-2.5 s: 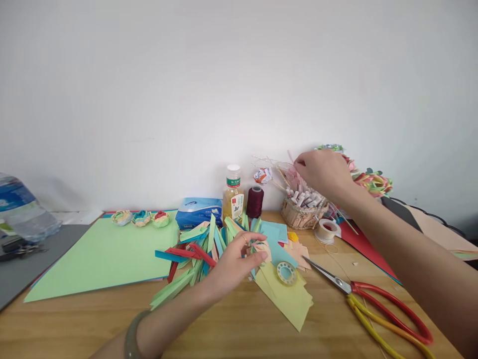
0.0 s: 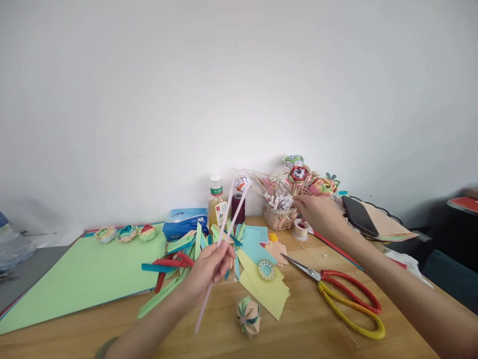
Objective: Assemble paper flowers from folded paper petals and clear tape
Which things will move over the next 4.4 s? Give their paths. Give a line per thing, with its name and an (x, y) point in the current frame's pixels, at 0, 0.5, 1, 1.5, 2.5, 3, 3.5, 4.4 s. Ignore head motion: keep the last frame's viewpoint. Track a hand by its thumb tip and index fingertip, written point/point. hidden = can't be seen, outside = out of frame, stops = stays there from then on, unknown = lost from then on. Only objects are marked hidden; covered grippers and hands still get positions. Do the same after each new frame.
pair of pink straws: (222, 244) (230, 250) (242, 236) (343, 136) (346, 114) (327, 126) (327, 119) (213, 84)
red and pink paper flower on a stick: (300, 175) (300, 175) (297, 167) (288, 162) hidden hidden hidden (281, 170)
pink and green paper flower on a stick: (323, 185) (327, 178) (331, 172) (336, 176) (338, 172) (328, 176) (322, 172) (325, 176)
left hand: (230, 240)/(233, 257) (240, 247)/(242, 266) (251, 238)/(254, 256) (289, 173)/(297, 183) (316, 156)/(320, 168) (311, 153)/(314, 164) (309, 146)/(311, 159) (232, 118)/(248, 123)

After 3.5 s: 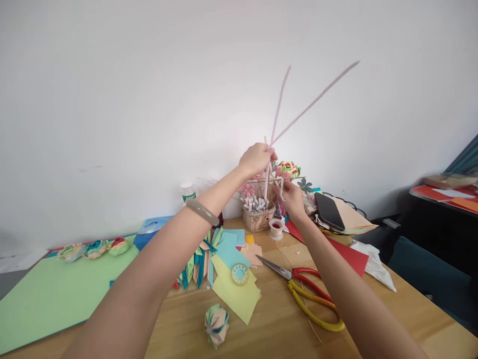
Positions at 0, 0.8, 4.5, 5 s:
peach, green and blue folded paper flower: (217, 324) (217, 324) (210, 263) (195, 235)
pair of pink straws: (284, 122) (142, 94) hidden hidden
left hand: (272, 148)/(274, 160) (174, 126)/(190, 131) (215, 282)/(217, 251) (199, 248)/(197, 222)
right hand: (272, 185)/(273, 180) (288, 195)/(288, 190) unknown

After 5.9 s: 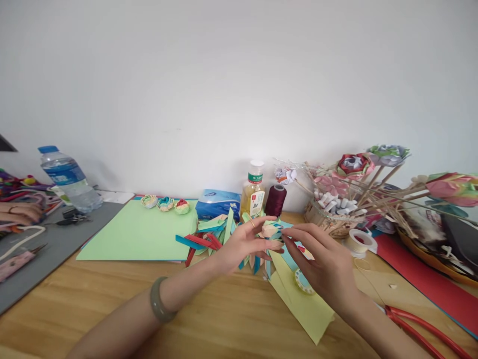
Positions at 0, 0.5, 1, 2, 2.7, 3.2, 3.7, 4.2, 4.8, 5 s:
peach, green and blue folded paper flower: (272, 231) (266, 235) (265, 232) (271, 231) (269, 232) (269, 239) (268, 238) (265, 240) (275, 258) (276, 260)
left hand: (278, 243)/(277, 219) (276, 239)/(274, 227) (277, 236)/(272, 223) (275, 239)/(274, 220) (278, 247)/(274, 218) (283, 255)/(279, 226) (281, 256)/(270, 223) (282, 258)/(279, 229) (279, 243)/(285, 248) (281, 249)/(282, 245)
right hand: (288, 239)/(283, 237) (274, 249)/(271, 246) (275, 244)/(274, 236) (288, 232)/(286, 237) (283, 246)/(280, 248) (287, 243)/(282, 244) (285, 241)/(287, 242) (285, 244)/(280, 247) (289, 249)/(279, 247) (288, 248)/(278, 247)

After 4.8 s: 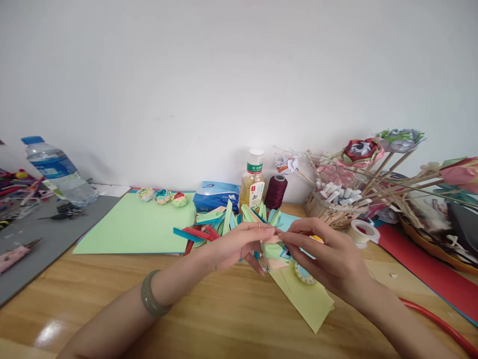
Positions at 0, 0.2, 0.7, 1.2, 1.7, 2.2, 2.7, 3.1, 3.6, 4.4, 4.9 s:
peach, green and blue folded paper flower: (276, 250) (276, 252) (270, 232) (269, 234) (269, 233) (265, 240) (264, 243) (263, 241) (264, 241) (264, 244) (265, 247)
left hand: (279, 235)/(285, 239) (281, 242)/(282, 237) (282, 243)/(277, 223) (281, 247)/(282, 228) (277, 239)/(285, 234) (280, 248)/(275, 243) (282, 254)/(272, 254) (277, 252)/(270, 255) (276, 248)/(271, 253) (279, 250)/(272, 256) (277, 260)/(272, 260)
right hand: (291, 241)/(280, 239) (289, 240)/(279, 239) (284, 238)/(282, 247) (285, 235)/(281, 246) (286, 236)/(283, 247) (286, 243)/(284, 254) (289, 251)/(284, 260) (286, 248)/(282, 258) (286, 244)/(280, 254) (280, 242)/(286, 261) (277, 251)/(281, 262)

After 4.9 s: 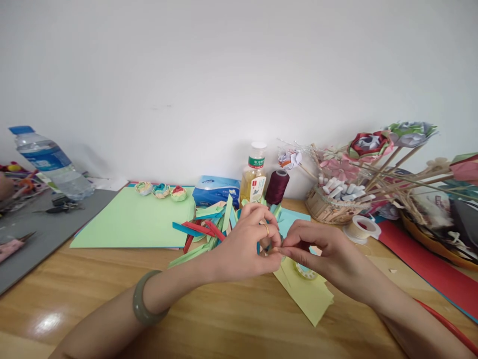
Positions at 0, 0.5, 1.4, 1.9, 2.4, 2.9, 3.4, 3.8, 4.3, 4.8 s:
peach, green and blue folded paper flower: (267, 242) (271, 235) (275, 224) (275, 226) (281, 228) (278, 226) stops
left hand: (279, 255)/(274, 256) (283, 252)/(282, 230) (284, 239)/(287, 213) (285, 241)/(288, 215) (280, 247)/(296, 214) (280, 242)/(293, 212) (280, 241)/(290, 212) (280, 245)/(294, 217) stops
right hand: (279, 247)/(283, 258) (283, 244)/(285, 257) (289, 238)/(283, 250) (286, 238)/(285, 250) (285, 242)/(290, 253) (283, 240)/(279, 246) (283, 244)/(278, 249) (281, 242)/(285, 251) stops

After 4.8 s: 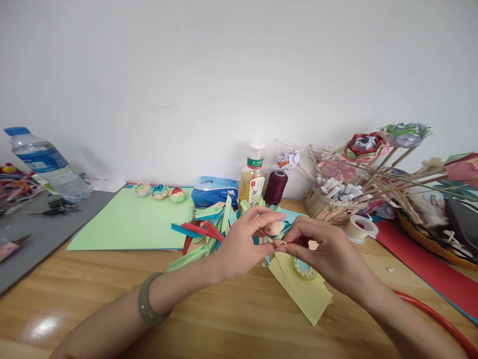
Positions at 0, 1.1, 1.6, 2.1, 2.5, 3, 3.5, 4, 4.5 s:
peach, green and blue folded paper flower: (274, 229) (263, 227) (262, 237) (268, 231) (277, 225) (280, 235) (282, 233) (276, 222) (276, 228)
left hand: (280, 243)/(289, 218) (261, 231)/(269, 225) (263, 235)/(264, 235) (283, 246)/(272, 214) (277, 246)/(283, 205) (289, 257)/(288, 207) (266, 212)/(280, 204) (271, 222)/(280, 201) (271, 242)/(286, 213)
right hand: (277, 243)/(285, 250) (292, 245)/(287, 248) (274, 246)/(274, 255) (284, 232)/(278, 220) (285, 233)/(281, 214) (287, 254)/(286, 223) (291, 245)/(285, 223) (292, 230)/(293, 222) (299, 230)/(288, 230)

